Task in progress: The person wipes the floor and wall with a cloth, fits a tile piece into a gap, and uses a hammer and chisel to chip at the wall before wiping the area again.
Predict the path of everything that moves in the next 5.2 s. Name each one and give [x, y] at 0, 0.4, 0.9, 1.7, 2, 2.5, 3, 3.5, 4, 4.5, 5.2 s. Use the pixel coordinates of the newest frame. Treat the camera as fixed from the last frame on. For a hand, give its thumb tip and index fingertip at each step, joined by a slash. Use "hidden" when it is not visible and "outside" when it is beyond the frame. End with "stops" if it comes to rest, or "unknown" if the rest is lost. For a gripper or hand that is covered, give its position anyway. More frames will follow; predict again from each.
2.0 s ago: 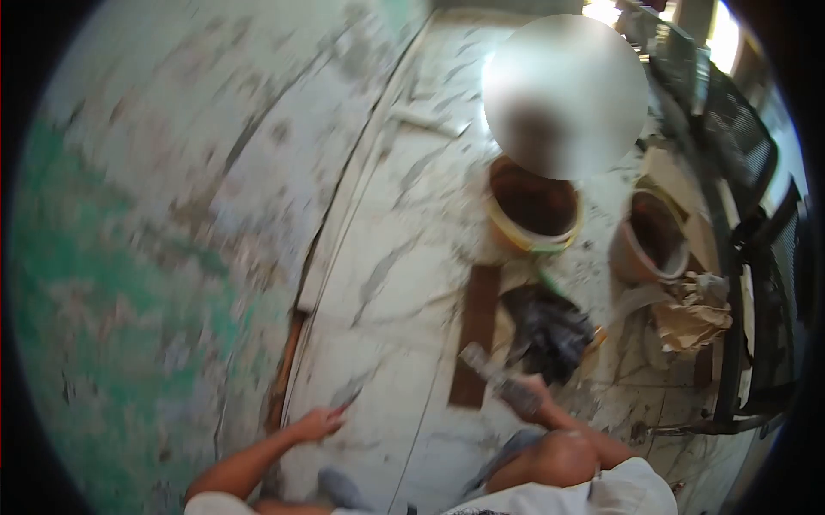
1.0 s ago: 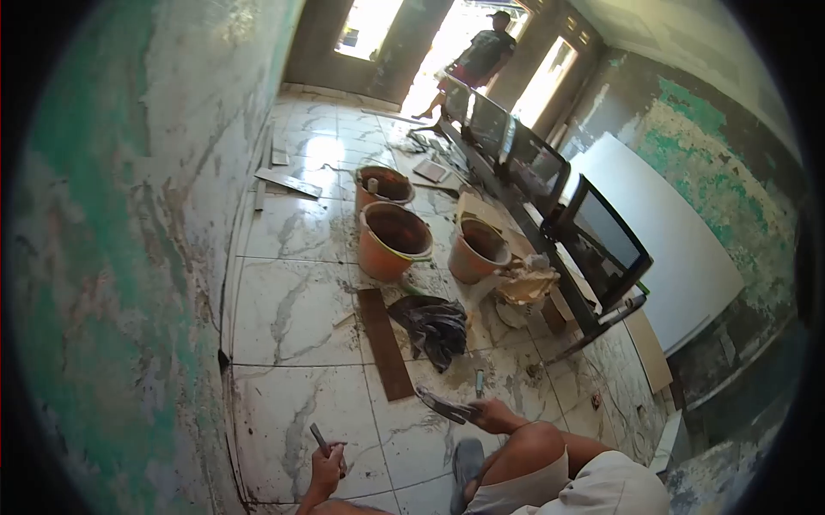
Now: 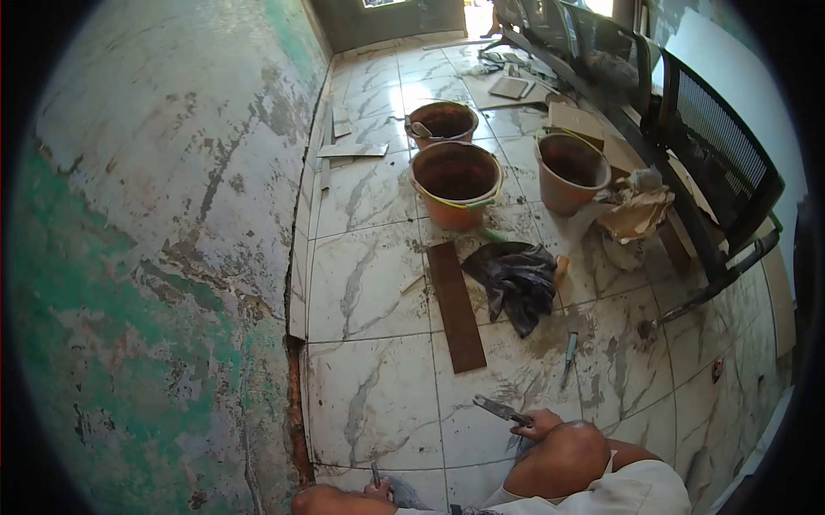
claw hammer with orange and grey handle: [513, 416] [529, 442] [528, 438] [530, 439] [530, 440] [530, 443] [531, 440] [520, 395] [398, 397] [427, 387] [364, 422]
red metal chisel: [376, 480] [378, 480] [382, 481] [374, 482] [342, 485] [351, 431] [353, 413] [321, 383] [316, 380] stops
left hand: [387, 484]/[389, 494] [388, 478]/[390, 491] [391, 479]/[393, 491] [385, 484]/[385, 487] [343, 473]/[350, 464] [353, 434]/[347, 429] [366, 416]/[360, 414] [343, 381]/[330, 387] [335, 375]/[324, 380] stops
right hand: [513, 433]/[523, 427] [543, 453]/[551, 451] [542, 440]/[553, 436] [528, 450]/[539, 448] [531, 450]/[540, 448] [531, 452]/[541, 448] [532, 450]/[541, 448] [511, 408]/[518, 407] [390, 394]/[391, 398] [422, 382]/[416, 384] [359, 424]/[365, 430]

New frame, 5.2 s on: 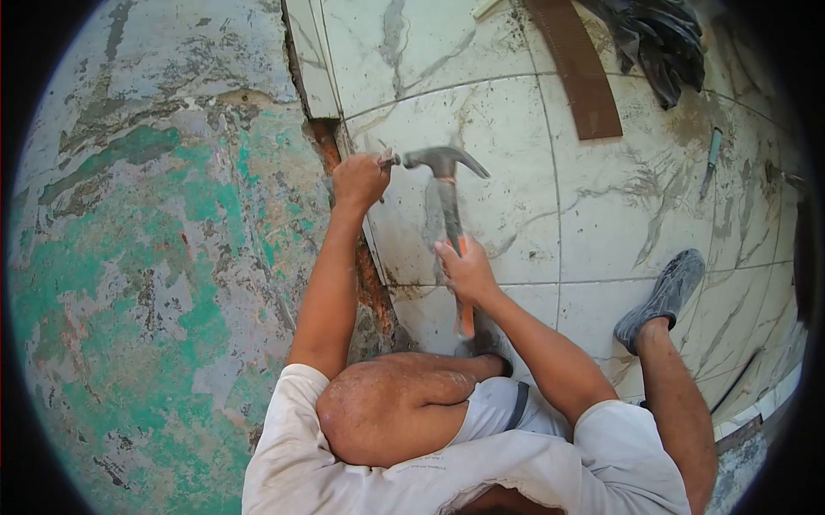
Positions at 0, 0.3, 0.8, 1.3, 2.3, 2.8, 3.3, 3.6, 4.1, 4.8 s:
claw hammer with orange and grey handle: [454, 229] [648, 156] [572, 159] [467, 229] [528, 205] [625, 183] [656, 164] [466, 217] [617, 133] [517, 174]
left hand: [389, 152]/[375, 168] [390, 154]/[375, 167] [390, 154]/[375, 167] [390, 155]/[376, 167] [387, 152]/[373, 164] [384, 149]/[370, 164] [385, 153]/[372, 165] [386, 169]/[373, 178] [389, 140]/[374, 151] [388, 136]/[373, 149]
right hand: [448, 235]/[457, 240] [669, 130]/[641, 149] [559, 155]/[547, 169] [456, 239]/[462, 243] [504, 201]/[487, 213] [625, 169]/[591, 180] [666, 130]/[650, 153] [454, 240]/[462, 239] [585, 134]/[594, 147] [497, 183]/[504, 193]

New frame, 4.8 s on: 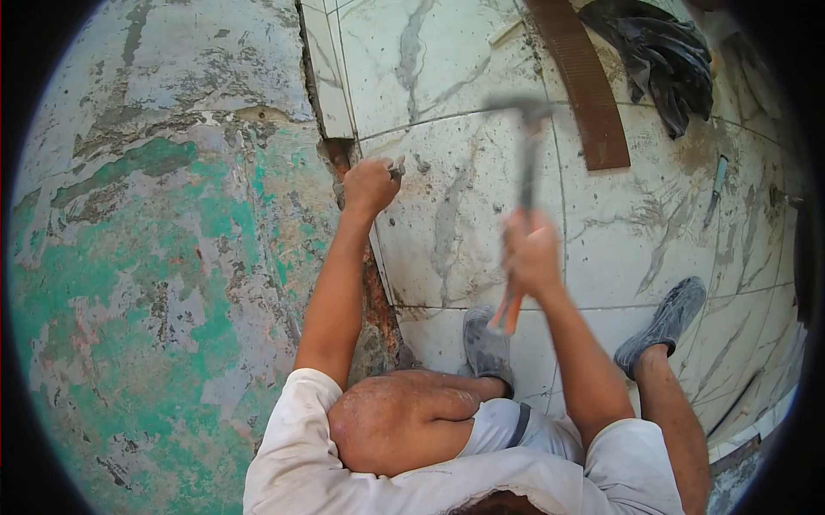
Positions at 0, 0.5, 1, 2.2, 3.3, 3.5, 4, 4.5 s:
claw hammer with orange and grey handle: [526, 206] [470, 239] [450, 244] [476, 235] [629, 176] [520, 206] [606, 163] [601, 173]
right hand: [506, 215]/[513, 225] [463, 256]/[470, 256] [437, 257]/[445, 257] [460, 250]/[468, 255] [608, 156]/[608, 167] [501, 218]/[503, 228] [594, 136]/[589, 157] [600, 147]/[583, 161]

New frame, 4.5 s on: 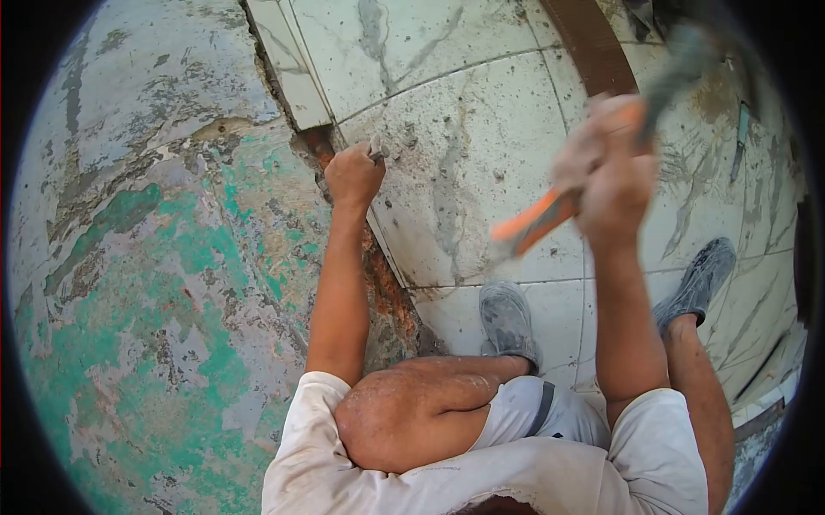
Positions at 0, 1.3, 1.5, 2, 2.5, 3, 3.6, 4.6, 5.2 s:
claw hammer with orange and grey handle: [616, 142] [511, 173] [489, 188] [451, 207] [436, 209] [429, 209] [617, 97] [505, 110] [437, 197]
red metal chisel: [356, 167] [347, 157] [351, 156] [353, 155] [346, 157] [343, 160] [344, 138] [347, 142] [330, 143]
left hand: [377, 143]/[368, 155] [371, 138]/[364, 139] [374, 141]/[366, 143] [372, 135]/[365, 137] [375, 137]/[366, 138] [370, 139]/[363, 144] [372, 114]/[360, 127] [367, 126]/[362, 128] [351, 115]/[343, 131]
right hand: [613, 107]/[591, 125] [472, 181]/[467, 191] [472, 206]/[479, 213] [446, 218]/[454, 222] [436, 217]/[443, 225] [417, 217]/[435, 216] [585, 89]/[591, 105] [469, 122]/[469, 137] [429, 207]/[440, 204]

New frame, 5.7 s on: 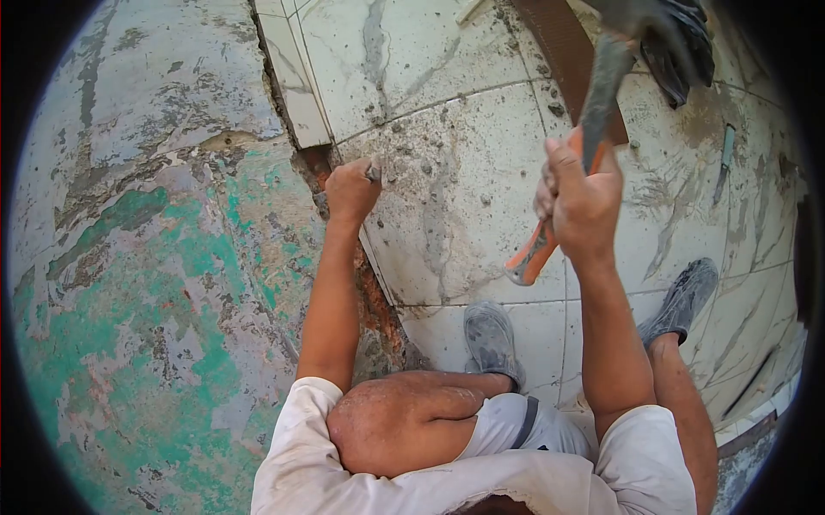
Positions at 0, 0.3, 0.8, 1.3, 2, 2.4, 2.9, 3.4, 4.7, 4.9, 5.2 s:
claw hammer with orange and grey handle: [589, 131] [476, 202] [560, 185] [570, 199] [533, 204] [561, 210] [573, 220] [535, 217] [585, 186] [691, 139] [773, 284]
red metal chisel: [353, 184] [341, 180] [411, 228] [370, 215] [371, 221] [378, 236] [374, 240] [372, 241] [458, 257] [507, 254] [555, 246]
left hand: [380, 158]/[370, 173] [361, 156]/[352, 169] [437, 206]/[420, 221] [394, 186]/[381, 204] [402, 198]/[392, 209] [401, 217]/[391, 226] [394, 216]/[386, 230] [397, 216]/[388, 232] [474, 248]/[465, 244] [525, 240]/[518, 230] [569, 245]/[560, 235]
right hand: [548, 144]/[559, 156] [439, 227]/[447, 228] [527, 204]/[538, 212] [538, 214]/[544, 224] [510, 228]/[515, 233] [534, 231]/[545, 238] [538, 239]/[547, 249] [511, 245]/[518, 255] [574, 205]/[583, 211] [684, 154]/[687, 159] [776, 294]/[784, 293]

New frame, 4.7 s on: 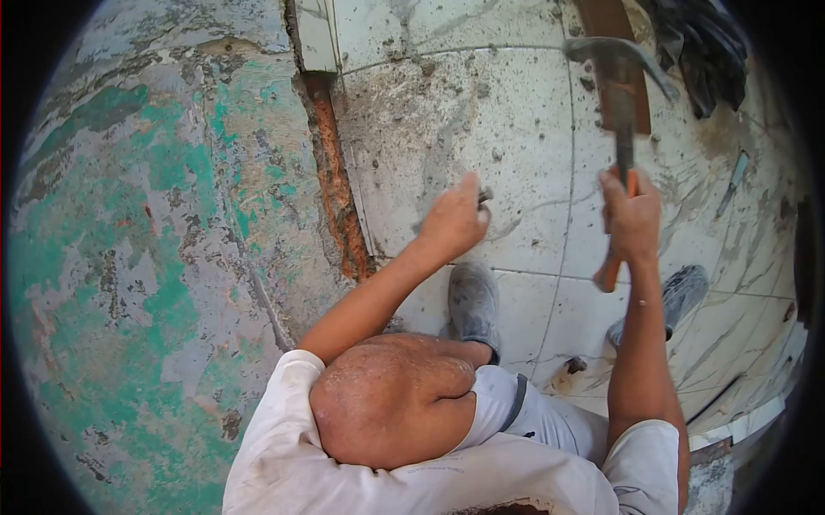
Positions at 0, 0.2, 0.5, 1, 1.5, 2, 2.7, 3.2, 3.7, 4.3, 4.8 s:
claw hammer with orange and grey handle: [624, 154] [731, 141] [775, 297] [729, 260] [724, 241] [724, 241] hidden hidden hidden hidden hidden
red metal chisel: [462, 209] [517, 214] [565, 216] [557, 224] stops
dark grey cloth: [701, 50] [701, 50] [701, 50] [701, 50] [701, 50] [701, 50] hidden [435, 57] [451, 240] [452, 235] [434, 205]
left hand: [481, 201]/[471, 196] [536, 203]/[530, 191] [577, 219]/[569, 207] [535, 177]/[517, 162] [396, 97]/[351, 96] [307, 336]/[262, 313] [485, 263]/[380, 154] [423, 69]/[410, 72] [460, 255]/[459, 247] [425, 254]/[423, 241] [418, 251]/[411, 240]
right hand: [603, 174]/[609, 183] [717, 154]/[717, 161] [772, 311]/[778, 313] [717, 280]/[726, 279] [717, 260]/[732, 252] outside unknown

